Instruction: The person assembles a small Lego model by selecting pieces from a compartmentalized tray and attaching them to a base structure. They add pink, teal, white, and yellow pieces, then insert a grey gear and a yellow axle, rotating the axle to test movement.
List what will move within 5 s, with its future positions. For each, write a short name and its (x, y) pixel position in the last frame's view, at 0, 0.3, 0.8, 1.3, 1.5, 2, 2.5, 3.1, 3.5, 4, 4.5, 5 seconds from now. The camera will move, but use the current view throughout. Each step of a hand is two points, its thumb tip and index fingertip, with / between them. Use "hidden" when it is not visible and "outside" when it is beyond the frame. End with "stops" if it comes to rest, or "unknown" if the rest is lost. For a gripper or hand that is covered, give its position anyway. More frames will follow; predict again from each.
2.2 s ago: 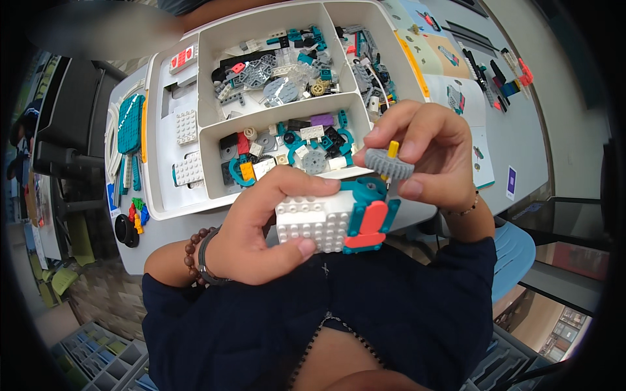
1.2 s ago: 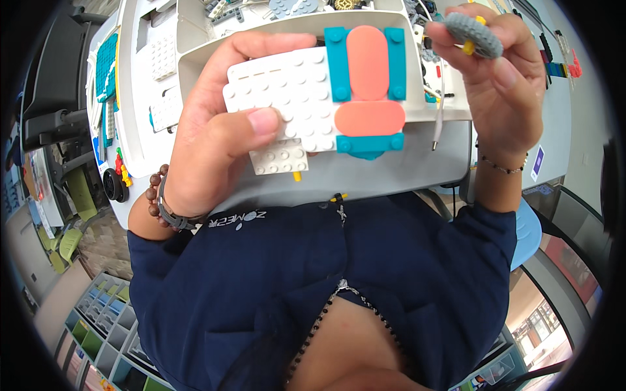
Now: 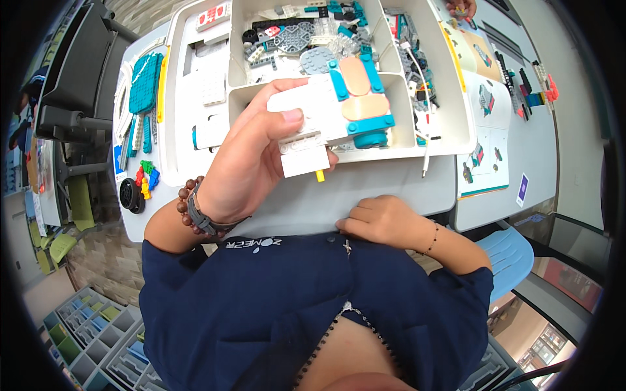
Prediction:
white, teal and pink Lego model: (328, 112) (322, 100) (340, 84) (398, 69) (402, 72) (412, 94) (404, 79) (395, 80) (393, 93) (388, 90) (388, 95) (400, 102)
grey gear on yellow axle: (421, 208) (413, 233) (505, 123) (494, 118) (485, 114) (467, 107) (471, 102) (476, 97) hidden hidden hidden (482, 116)
small black gear on yellow axle: hidden hidden (505, 103) (493, 83) (481, 81) (467, 74) (446, 57) (475, 58) (453, 69) (442, 62) (446, 64) (457, 83)
left hand: (291, 109)/(311, 83) (277, 102)/(300, 79) (299, 92)/(321, 72) (381, 50)/(409, 63) (375, 38)/(414, 63) (397, 67)/(429, 82) (391, 57)/(422, 68) (380, 58)/(414, 70) (372, 62)/(410, 87) (367, 64)/(405, 98) (369, 67)/(405, 98) (389, 76)/(417, 91)
right hand: (354, 230)/(348, 223) (391, 234)/(390, 228) (512, 99)/(496, 90) (503, 80)/(481, 75) (492, 79)/(471, 71) (468, 80)/(468, 67) (454, 72)/(450, 52) (482, 68)/(474, 54) (456, 80)/(456, 69) (448, 72)/(445, 58) (455, 71)/(446, 58) (458, 92)/(462, 81)

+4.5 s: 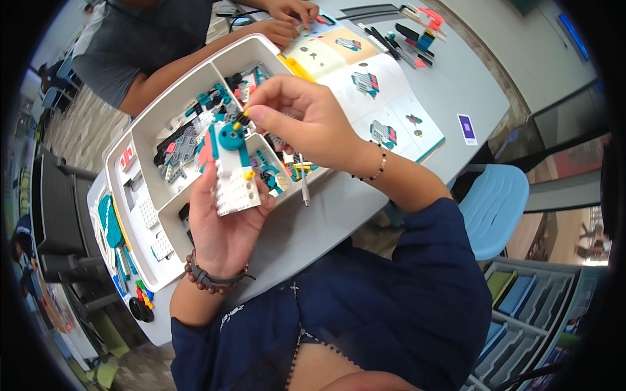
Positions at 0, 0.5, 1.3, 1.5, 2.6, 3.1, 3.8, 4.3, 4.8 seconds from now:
white, teal and pink Lego model: (231, 168) (237, 170) (241, 167) (241, 168) (257, 196) (268, 221) (265, 224) (266, 219) (270, 221)
grey gear on yellow axle: hidden (303, 130) hidden hidden (280, 105) (273, 163) (266, 186) (271, 174) (270, 175)
small black gear on yellow axle: (243, 119) (259, 128) (262, 129) (259, 129) hidden hidden hidden hidden hidden
left hand: (206, 160)/(247, 160) (214, 161)/(250, 149) (221, 159)/(258, 148) (222, 162)/(259, 149) (264, 223)/(248, 167) (276, 246)/(259, 188) (276, 245)/(246, 201) stops
right hand: (254, 118)/(249, 109) (271, 128)/(269, 117) (271, 129)/(266, 119) (270, 131)/(265, 119) (284, 93)/(268, 96) (292, 174)/(258, 155) (286, 185)/(260, 186) (287, 167)/(255, 148) (285, 172)/(258, 161)

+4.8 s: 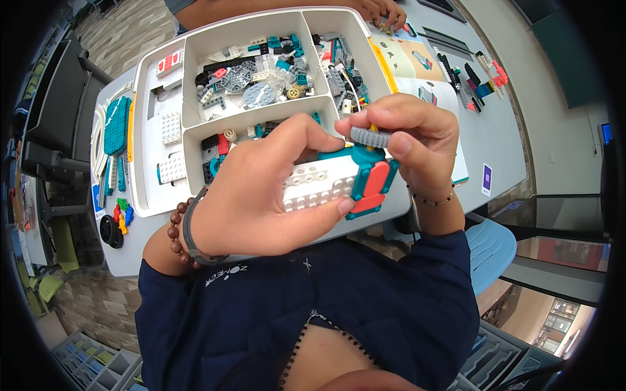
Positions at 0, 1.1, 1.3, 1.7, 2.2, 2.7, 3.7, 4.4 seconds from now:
white, teal and pink Lego model: (342, 182) (330, 170) (327, 170) (318, 177) (317, 174) (318, 178) (314, 207) (320, 208)
grey gear on yellow axle: (371, 137) (360, 122) (353, 125) (350, 133) (344, 134) (345, 134) (326, 177) (331, 181)
grey gear on yellow axle: hidden hidden (412, 57) (412, 57) (412, 57) (412, 57) (399, 55) (421, 51)
left hand: (339, 206)/(330, 151) (335, 185)/(322, 141) (322, 182)/(310, 136) (317, 182)/(309, 140) (316, 183)/(303, 140) (315, 186)/(306, 139) (312, 219)/(308, 177) (317, 224)/(315, 179)
right hand: (385, 141)/(368, 118) (369, 172)/(364, 98) (360, 169)/(352, 104) (351, 163)/(347, 118) (346, 166)/(343, 124) (346, 169)/(342, 123) (403, 64)/(404, 55) (423, 49)/(416, 53)

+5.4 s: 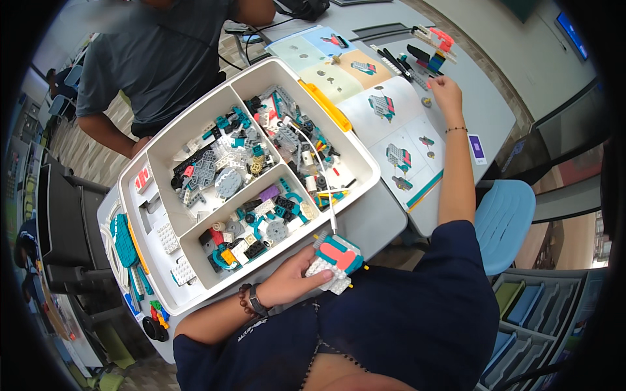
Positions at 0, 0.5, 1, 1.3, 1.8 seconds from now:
small black gear on yellow axle: (335, 58) (325, 60) (379, 79) (407, 92) (445, 113)
right hand: (426, 79)/(430, 84) (334, 60)/(329, 54) (443, 94)/(444, 91) (449, 107)/(449, 104) (443, 111)/(444, 105)

